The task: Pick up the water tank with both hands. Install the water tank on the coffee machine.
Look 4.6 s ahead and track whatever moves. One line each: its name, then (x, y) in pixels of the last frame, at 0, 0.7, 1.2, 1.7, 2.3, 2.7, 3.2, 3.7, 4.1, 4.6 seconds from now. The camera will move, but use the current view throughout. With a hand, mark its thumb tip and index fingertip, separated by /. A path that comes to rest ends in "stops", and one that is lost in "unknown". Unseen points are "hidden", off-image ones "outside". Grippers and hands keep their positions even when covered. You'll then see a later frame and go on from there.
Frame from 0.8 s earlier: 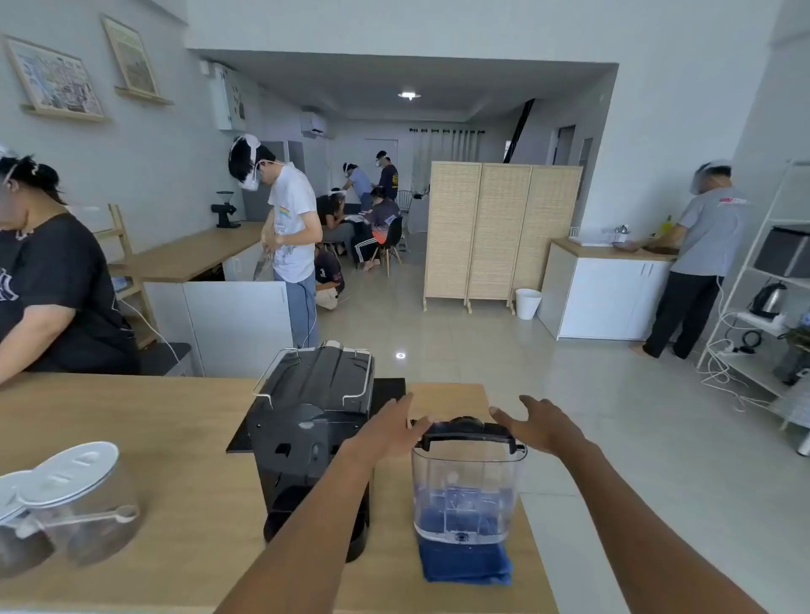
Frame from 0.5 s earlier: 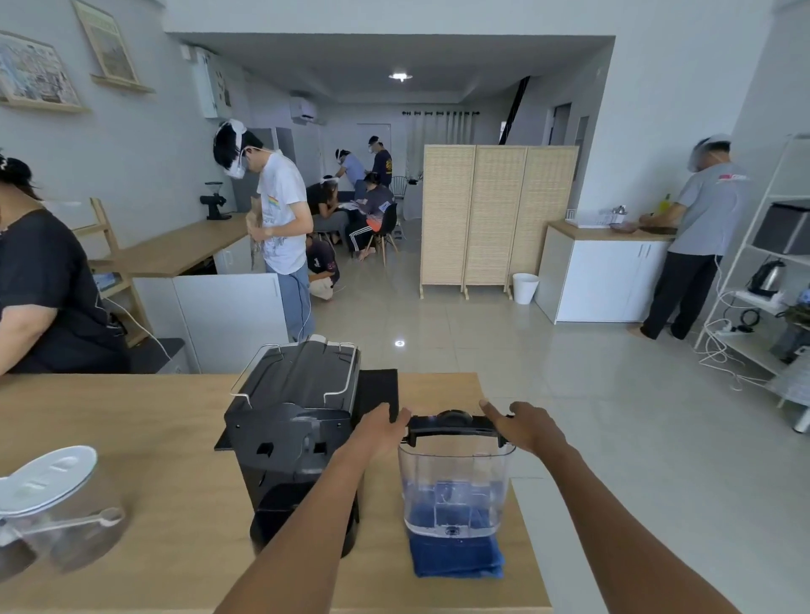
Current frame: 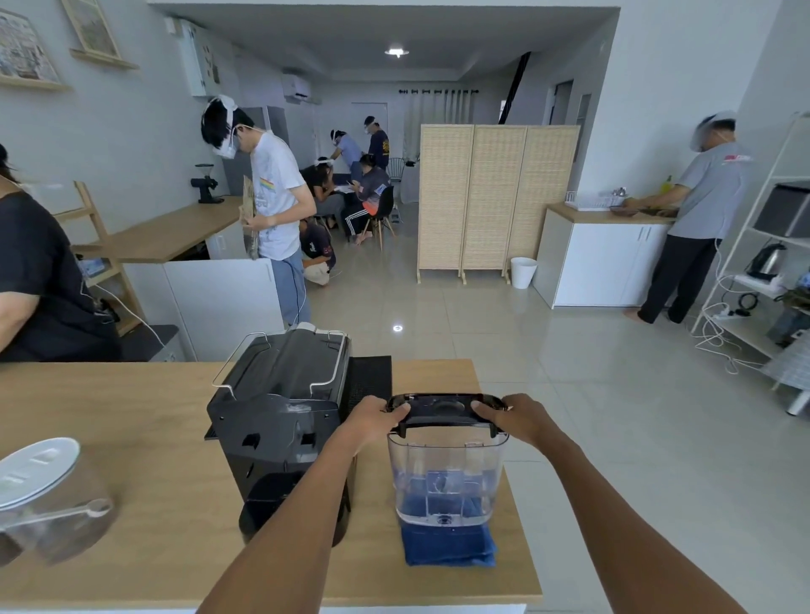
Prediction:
clear water tank with black lid: (447, 465) (446, 466) (448, 469) (449, 469) (448, 467) (447, 466) (447, 463) (446, 459) (433, 451) (380, 452)
left hand: (405, 405)/(391, 425) (415, 410)/(406, 384) (430, 440)/(408, 387) (416, 419)/(411, 401) (427, 437)/(410, 398) (429, 444)/(410, 399) (417, 474)/(405, 399) (424, 461)/(398, 401) (396, 459)/(382, 389) (335, 461)/(322, 382)
right hand: (474, 402)/(499, 425) (475, 423)/(496, 381) (482, 437)/(505, 386) (487, 439)/(498, 403) (481, 439)/(491, 399) (479, 440)/(489, 400) (469, 475)/(490, 410) (470, 470)/(490, 405) (463, 463)/(483, 392) (410, 474)/(436, 383)

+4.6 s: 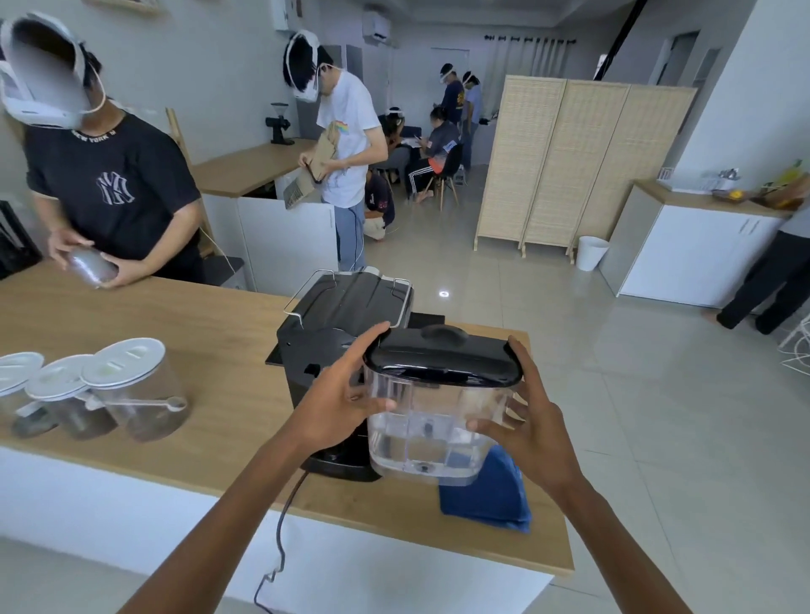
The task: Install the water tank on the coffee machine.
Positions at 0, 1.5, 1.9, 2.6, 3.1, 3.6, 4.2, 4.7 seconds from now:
clear water tank with black lid: (438, 403) (321, 390) stops
left hand: (394, 403)/(390, 324) (290, 389)/(284, 326) (296, 393)/(282, 328) (292, 389)/(274, 330) (294, 388)/(278, 333) (295, 376)/(281, 322) (289, 374)/(277, 324) (291, 377)/(277, 330)
right hand: (469, 429)/(507, 345) (344, 410)/(385, 340) (340, 413)/(391, 352) (342, 408)/(392, 354) (342, 409)/(391, 353) (350, 398)/(394, 348) stops

